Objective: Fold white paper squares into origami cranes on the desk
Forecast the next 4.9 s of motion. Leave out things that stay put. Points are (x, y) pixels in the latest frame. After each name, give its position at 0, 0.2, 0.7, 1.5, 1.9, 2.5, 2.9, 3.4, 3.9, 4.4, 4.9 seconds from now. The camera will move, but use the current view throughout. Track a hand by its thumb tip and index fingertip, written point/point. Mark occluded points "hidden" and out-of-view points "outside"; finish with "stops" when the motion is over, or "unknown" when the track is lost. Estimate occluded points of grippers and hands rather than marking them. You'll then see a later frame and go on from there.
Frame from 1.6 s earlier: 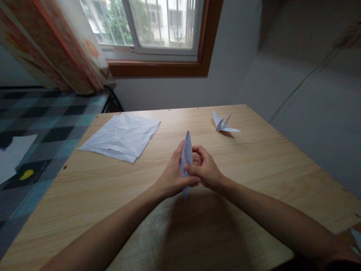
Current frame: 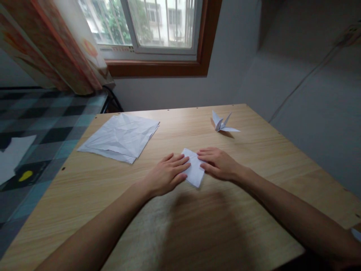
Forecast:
folded white origami paper: (192, 167) (192, 171) (192, 167) (188, 161) (188, 162) (187, 163) (190, 163) (192, 165) stops
left hand: (185, 178)/(193, 167) (185, 178)/(194, 169) (186, 182)/(190, 165) (180, 169)/(182, 169) (181, 173)/(181, 170) (179, 164)/(179, 162) (185, 173)/(185, 167) (185, 182)/(189, 163) (187, 185)/(190, 163) (186, 185)/(190, 163) (188, 188)/(190, 163)
right hand: (201, 165)/(193, 158) (180, 170)/(177, 147) (194, 176)/(191, 154) (199, 173)/(200, 174) (198, 173)/(201, 174) (196, 172)/(193, 172) (191, 187)/(188, 180) (207, 161)/(198, 155) (204, 164)/(199, 163) (206, 166)/(200, 164) (211, 168)/(201, 164)

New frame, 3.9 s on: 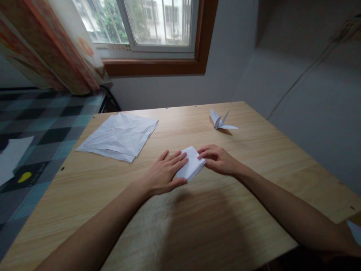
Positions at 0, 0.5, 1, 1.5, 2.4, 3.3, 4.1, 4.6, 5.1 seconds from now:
left hand: (186, 182)/(189, 161) (185, 182)/(189, 161) (187, 186)/(189, 161) (187, 183)/(188, 156) (186, 182)/(188, 158) (187, 177)/(178, 171) (186, 174)/(178, 172) (187, 173)/(176, 171) (181, 167)/(178, 170)
right hand: (203, 162)/(198, 161) (205, 164)/(199, 162) (210, 165)/(200, 161) (198, 157)/(199, 156) (194, 171)/(192, 147) (200, 181)/(196, 168) (202, 175)/(197, 174) (201, 168)/(202, 173) (198, 166)/(199, 171)

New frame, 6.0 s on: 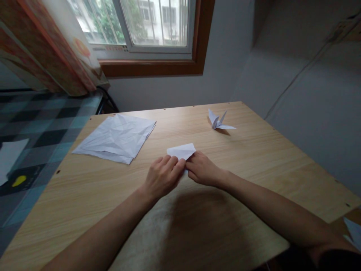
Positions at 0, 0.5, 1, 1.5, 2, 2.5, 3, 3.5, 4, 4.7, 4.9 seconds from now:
folded white origami paper: (182, 156) (183, 156) (183, 159) (182, 159) (181, 162) (180, 161) (184, 157) (187, 158) (189, 160) stops
left hand: (182, 167)/(182, 165) (181, 172)/(180, 163) (174, 166)/(172, 165) (174, 158)/(178, 150) (174, 155)/(172, 151) (173, 152)/(165, 160) (181, 166)/(183, 166) (180, 170)/(185, 171) (184, 173)/(187, 169) (183, 176)/(187, 172) (183, 176)/(188, 169)
right hand: (187, 170)/(183, 168) (191, 167)/(184, 170) (188, 171)/(191, 170) (190, 166)/(184, 165) (185, 183)/(181, 179) (188, 183)/(177, 180) (189, 174)/(183, 174) (194, 160)/(197, 166) (196, 161)/(192, 152) (203, 148)/(200, 152) (201, 146)/(199, 149)

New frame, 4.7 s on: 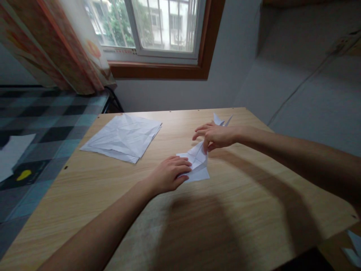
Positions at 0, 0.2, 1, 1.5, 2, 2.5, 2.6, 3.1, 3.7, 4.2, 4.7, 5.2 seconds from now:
folded white origami paper: (195, 163) (195, 163) (194, 161) (194, 160) (195, 161) (194, 163) (190, 162) (193, 163) (192, 161) (188, 159) (194, 169) (191, 160)
left hand: (188, 178)/(192, 174) (187, 178)/(193, 171) (190, 179)/(195, 171) (190, 180)/(193, 169) (190, 180)/(188, 146) (190, 179)/(190, 163) (191, 177)/(187, 157) (188, 177)/(190, 172) (191, 179)/(190, 161) (186, 170)/(190, 158) (183, 162)/(181, 143) (189, 176)/(189, 166)
right hand: (208, 151)/(205, 154) (206, 149)/(204, 152) (192, 164)/(189, 148) (192, 151)/(192, 136) (200, 154)/(199, 148) (199, 157)/(192, 154) (198, 169)/(191, 162) (199, 160)/(191, 154) (207, 162)/(196, 149) (198, 157)/(200, 144) (194, 164)/(190, 149) (200, 174)/(198, 172)

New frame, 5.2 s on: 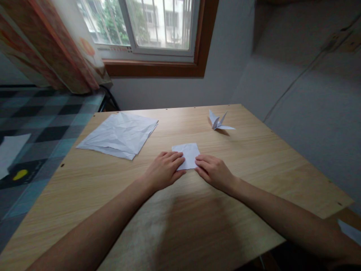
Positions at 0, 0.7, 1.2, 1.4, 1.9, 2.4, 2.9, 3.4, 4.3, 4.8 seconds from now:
left hand: (185, 172)/(186, 162) (177, 159)/(175, 159) (181, 167)/(183, 162) (181, 167)/(184, 159) (180, 166)/(184, 159) (179, 164)/(184, 158) (183, 169)/(184, 157) (181, 169)/(182, 150) (182, 171)/(180, 161) (176, 161)/(179, 161)
right hand: (196, 170)/(194, 168) (194, 165)/(188, 165) (199, 169)/(194, 158) (204, 160)/(201, 147) (204, 165)/(191, 158) (194, 163)/(192, 164) (188, 167)/(184, 169) (195, 163)/(187, 148) (201, 157)/(199, 159) (193, 172)/(190, 158)

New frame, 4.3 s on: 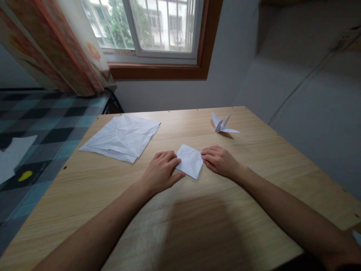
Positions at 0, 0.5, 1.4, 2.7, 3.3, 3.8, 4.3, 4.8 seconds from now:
folded white origami paper: (190, 161) (189, 161) (187, 159) (189, 159) (186, 160) (185, 166) (180, 163) (189, 156)
left hand: (184, 174)/(182, 164) (178, 165)/(181, 164) (179, 167)/(174, 173) (184, 168)/(179, 170) (175, 156)/(177, 148) (180, 163)/(184, 157) (172, 151)/(166, 163) (183, 164)/(181, 168)
right hand: (204, 160)/(202, 163) (196, 176)/(192, 162) (184, 176)/(181, 167) (200, 166)/(196, 167) (194, 182)/(187, 185) (189, 193)/(183, 192) (188, 194)/(181, 192) (185, 192)/(180, 173)

